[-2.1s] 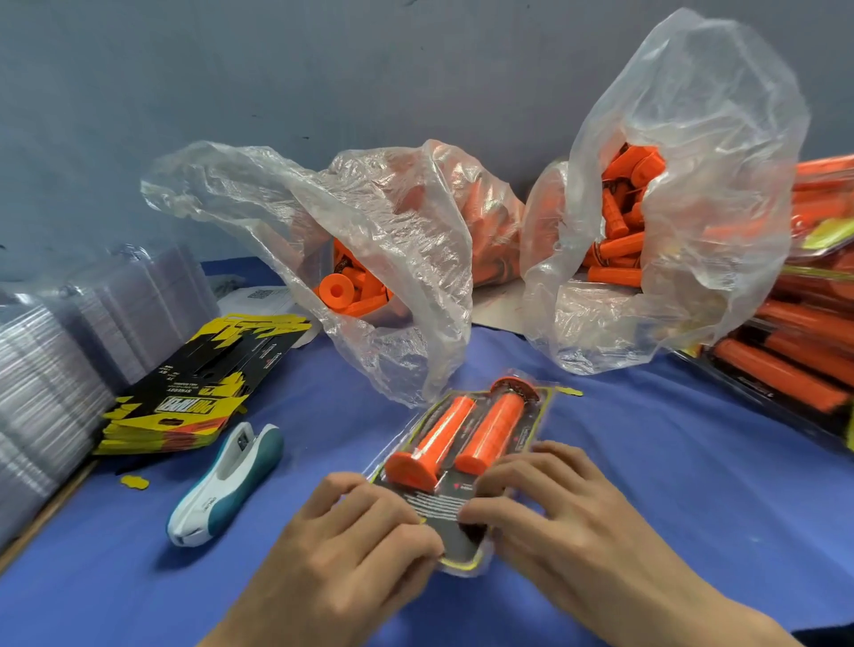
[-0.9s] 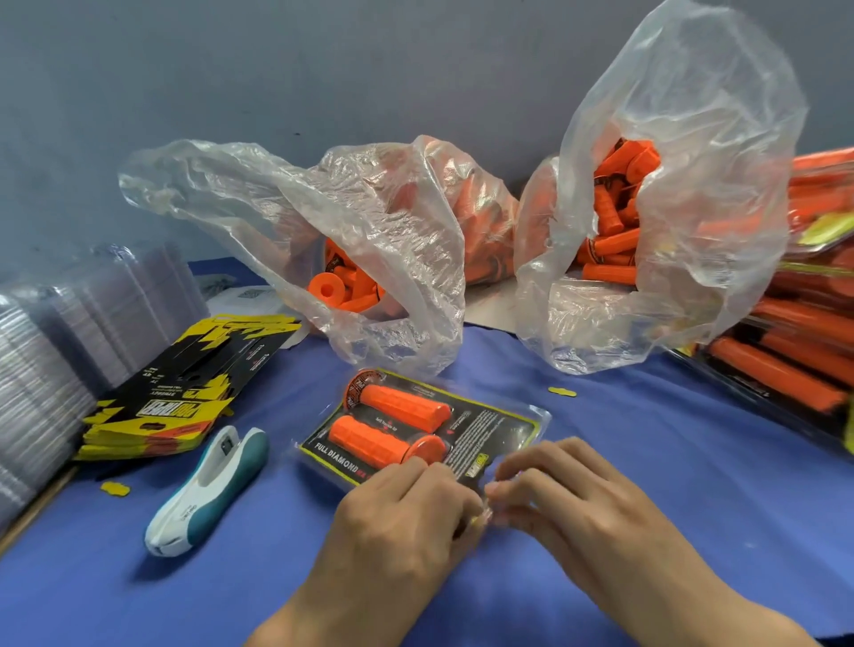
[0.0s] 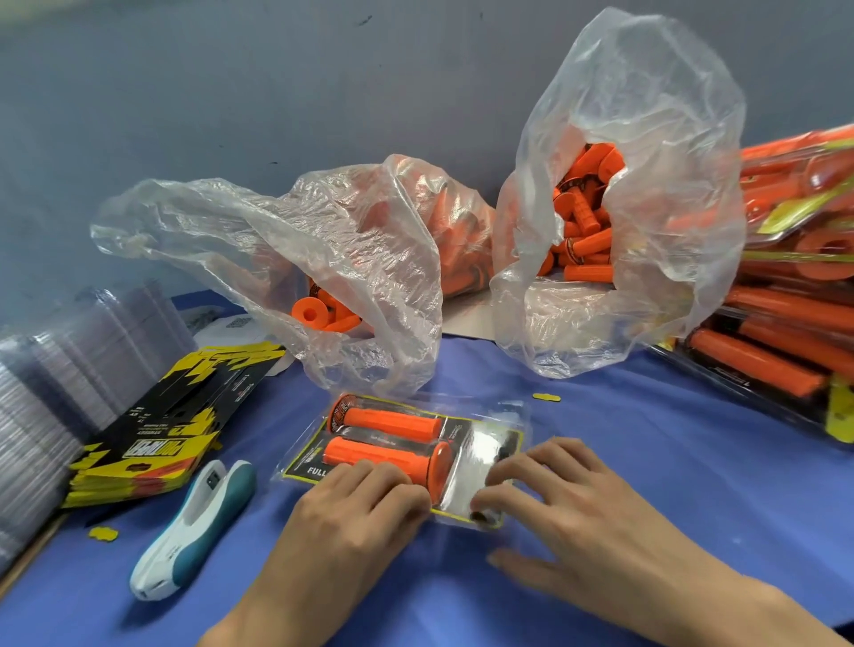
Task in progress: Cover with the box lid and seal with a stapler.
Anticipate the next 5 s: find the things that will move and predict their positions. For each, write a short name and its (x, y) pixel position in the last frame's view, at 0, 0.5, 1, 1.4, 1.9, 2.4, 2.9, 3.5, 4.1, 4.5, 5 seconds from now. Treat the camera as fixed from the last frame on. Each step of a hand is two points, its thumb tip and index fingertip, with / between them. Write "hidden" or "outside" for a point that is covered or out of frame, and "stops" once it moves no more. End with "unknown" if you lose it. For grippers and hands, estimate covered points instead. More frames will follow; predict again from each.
blister pack of orange handlebar grips: (404, 456) (439, 453) (448, 445) (453, 446) (446, 441) (445, 437) (446, 440) (453, 448) (453, 446) (446, 446) (437, 452)
teal and white stapler: (194, 531) (194, 531) (194, 531) (194, 531) (193, 522) (240, 567) (221, 534) (209, 535) stops
left hand: (423, 496)/(416, 506) (391, 497)/(380, 505) (373, 510)/(359, 514) (374, 515)/(355, 522) (244, 481)/(204, 459) (286, 503)/(302, 531) (278, 510)/(253, 460) (365, 487)/(378, 498) (404, 507)/(397, 479) (385, 499)/(379, 512) (388, 520)/(374, 521)
right hand: (495, 542)/(488, 510) (539, 481)/(544, 494) (563, 471)/(566, 480) (479, 487)/(467, 493) (469, 488)/(462, 495) (493, 485)/(436, 468) (490, 485)/(437, 471) (491, 497)/(447, 480) (469, 493)/(442, 495) (472, 496)/(463, 505) (473, 508)/(451, 505)

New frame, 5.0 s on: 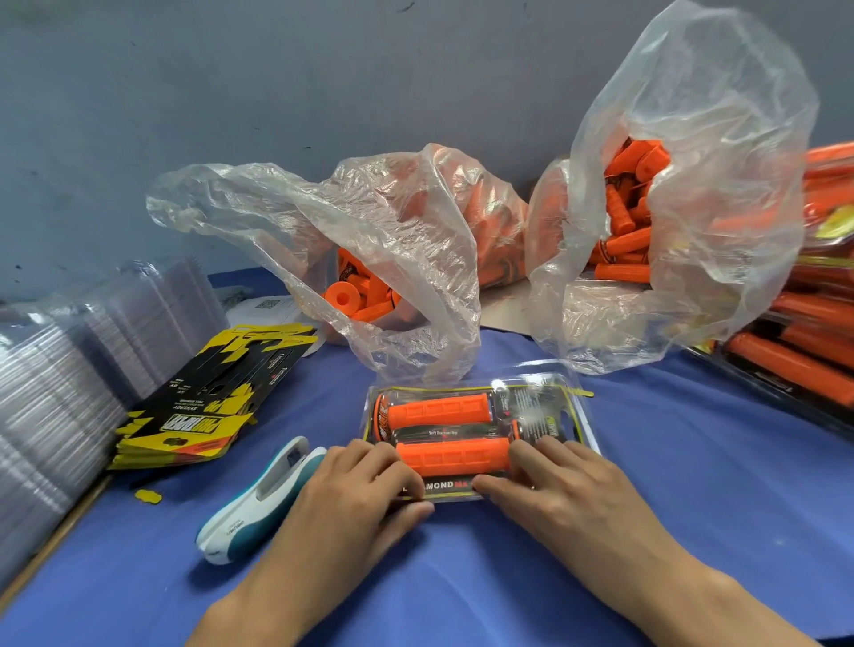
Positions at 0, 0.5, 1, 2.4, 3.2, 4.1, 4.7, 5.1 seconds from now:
teal and white stapler: (260, 502) (265, 499) (377, 555) (411, 545) (411, 548) (414, 550) (226, 510) (216, 496)
left hand: (429, 500)/(415, 500) (327, 479)/(288, 483) (418, 470)/(440, 514) (435, 464)/(452, 515) (439, 469)/(457, 513) (437, 456)/(468, 518) (292, 490)/(237, 497) (332, 435)/(324, 422)
right hand: (511, 494)/(490, 489) (521, 488)/(491, 486) (527, 481)/(492, 477) (513, 477)/(490, 481) (507, 482)/(487, 478) (444, 483)/(430, 442) (477, 475)/(458, 479) (469, 463)/(472, 483)

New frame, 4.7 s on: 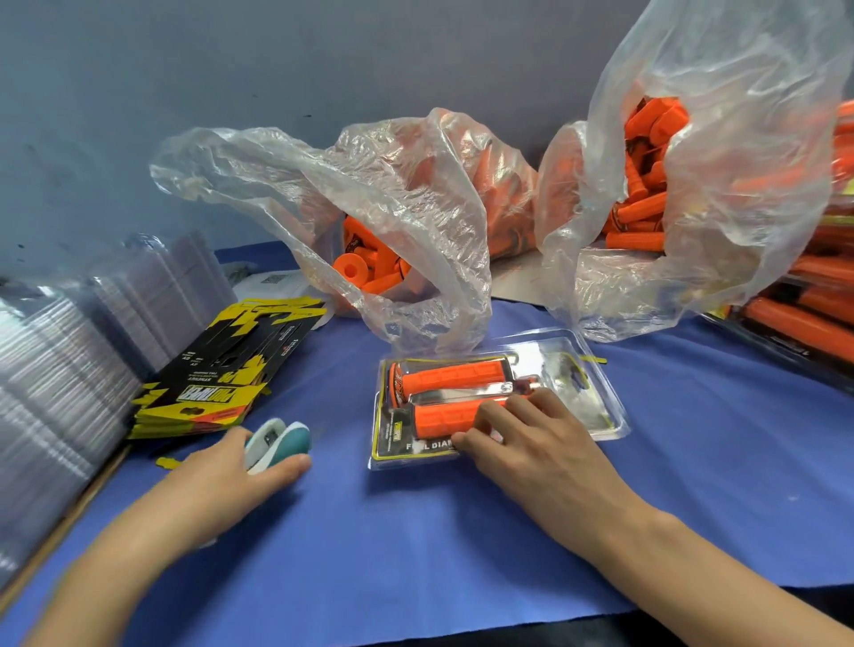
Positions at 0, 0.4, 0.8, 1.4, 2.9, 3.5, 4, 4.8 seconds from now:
blister pack of orange handlebar grips: (494, 400) (494, 403) (491, 414) (441, 411) (468, 436) (490, 422) (485, 415) (462, 411)
teal and white stapler: (247, 474) (236, 460) stops
left hand: (309, 455)/(256, 463) (347, 402)/(339, 390) (381, 431)/(401, 430) (360, 409)/(374, 408) (407, 465)/(426, 452) (386, 389)/(389, 390) (437, 493)/(414, 497) (419, 465)/(408, 474)
right hand: (492, 439)/(473, 442) (485, 426)/(488, 446) (483, 449)/(473, 457) (527, 457)/(521, 459) (479, 507)/(452, 509) (463, 474)/(459, 495) (452, 478)/(459, 489) (464, 460)/(453, 459)

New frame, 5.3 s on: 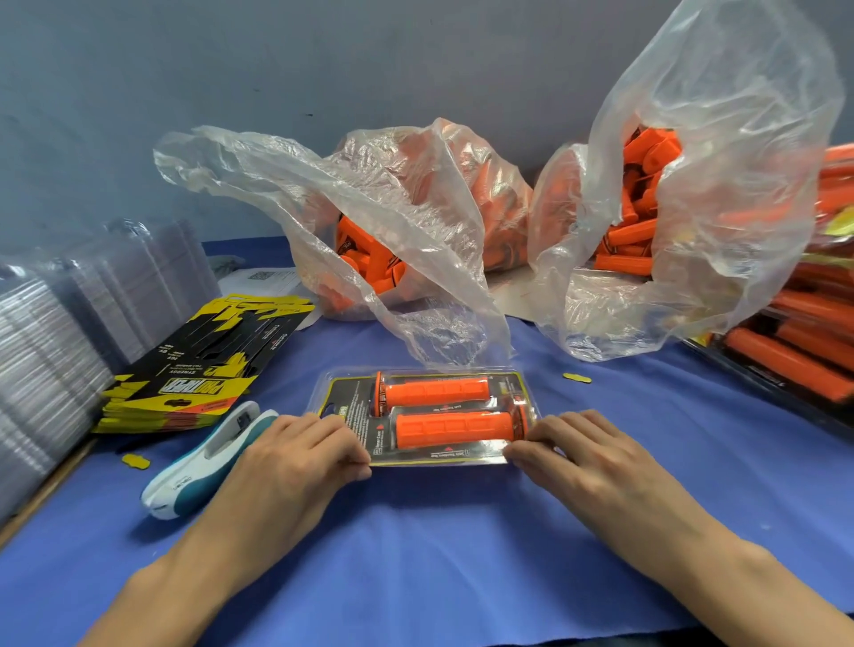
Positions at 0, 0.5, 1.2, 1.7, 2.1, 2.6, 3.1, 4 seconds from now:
blister pack of orange handlebar grips: (424, 418) (425, 427) (480, 406) (490, 406) stops
teal and white stapler: (207, 462) (207, 462) (207, 462) (207, 462) (224, 460) (352, 525) (367, 488) (384, 494)
left hand: (367, 461)/(353, 468) (465, 465)/(475, 462) (391, 444)/(383, 450) (360, 438)/(347, 418) (284, 451)/(254, 428) (382, 454)/(394, 531) (401, 427)/(424, 465) (406, 420)/(432, 464)
right hand: (535, 461)/(520, 456) (531, 461)/(523, 458) (532, 447)/(522, 411) (483, 457)/(446, 446) (473, 456)/(439, 436) (479, 455)/(439, 438) (462, 463)/(433, 441) (461, 459)/(432, 442)

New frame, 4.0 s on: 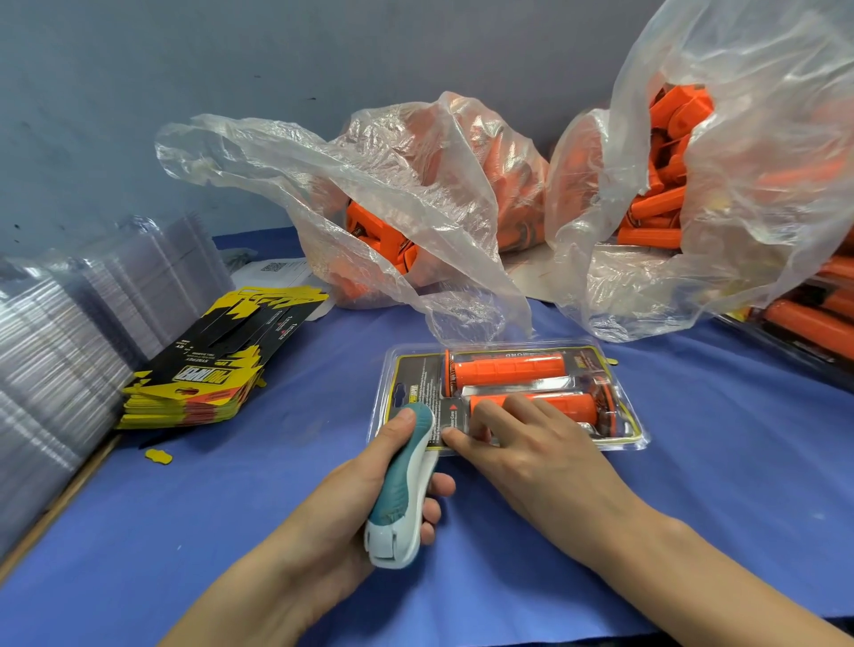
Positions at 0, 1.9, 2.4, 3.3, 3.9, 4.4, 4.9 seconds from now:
blister pack of orange handlebar grips: (507, 399) (511, 397) (506, 395) (494, 434) (505, 437) (478, 447) (484, 452)
teal and white stapler: (402, 487) (242, 468) (239, 449) stops
left hand: (422, 410)/(452, 454) (266, 418)/(274, 470) (325, 379)/(299, 339) (415, 361)/(457, 417) (444, 415)/(470, 441) (398, 356)/(441, 389) (414, 326)/(443, 339)
right hand: (482, 448)/(451, 431) (465, 445)/(437, 434) (438, 394)/(448, 404) (546, 323)/(512, 349) (556, 330)/(534, 352) (520, 327)/(483, 347) (480, 320)/(458, 344)

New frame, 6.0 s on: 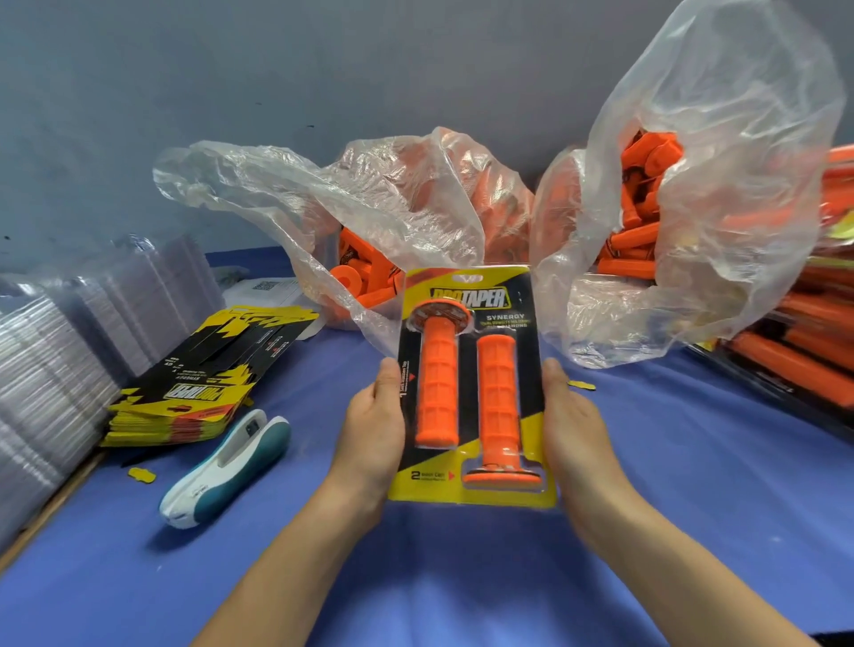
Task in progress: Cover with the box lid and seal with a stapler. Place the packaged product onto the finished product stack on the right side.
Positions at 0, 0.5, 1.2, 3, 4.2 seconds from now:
blister pack of orange handlebar grips: (471, 387) (500, 367) (476, 389) outside hidden
left hand: (388, 351)/(438, 382) (409, 367)/(444, 420) (412, 377)/(440, 418) outside (379, 418)/(400, 418)
right hand: (547, 361)/(499, 389) (582, 337)/(540, 377) (546, 353)/(498, 384) outside (381, 435)/(384, 434)

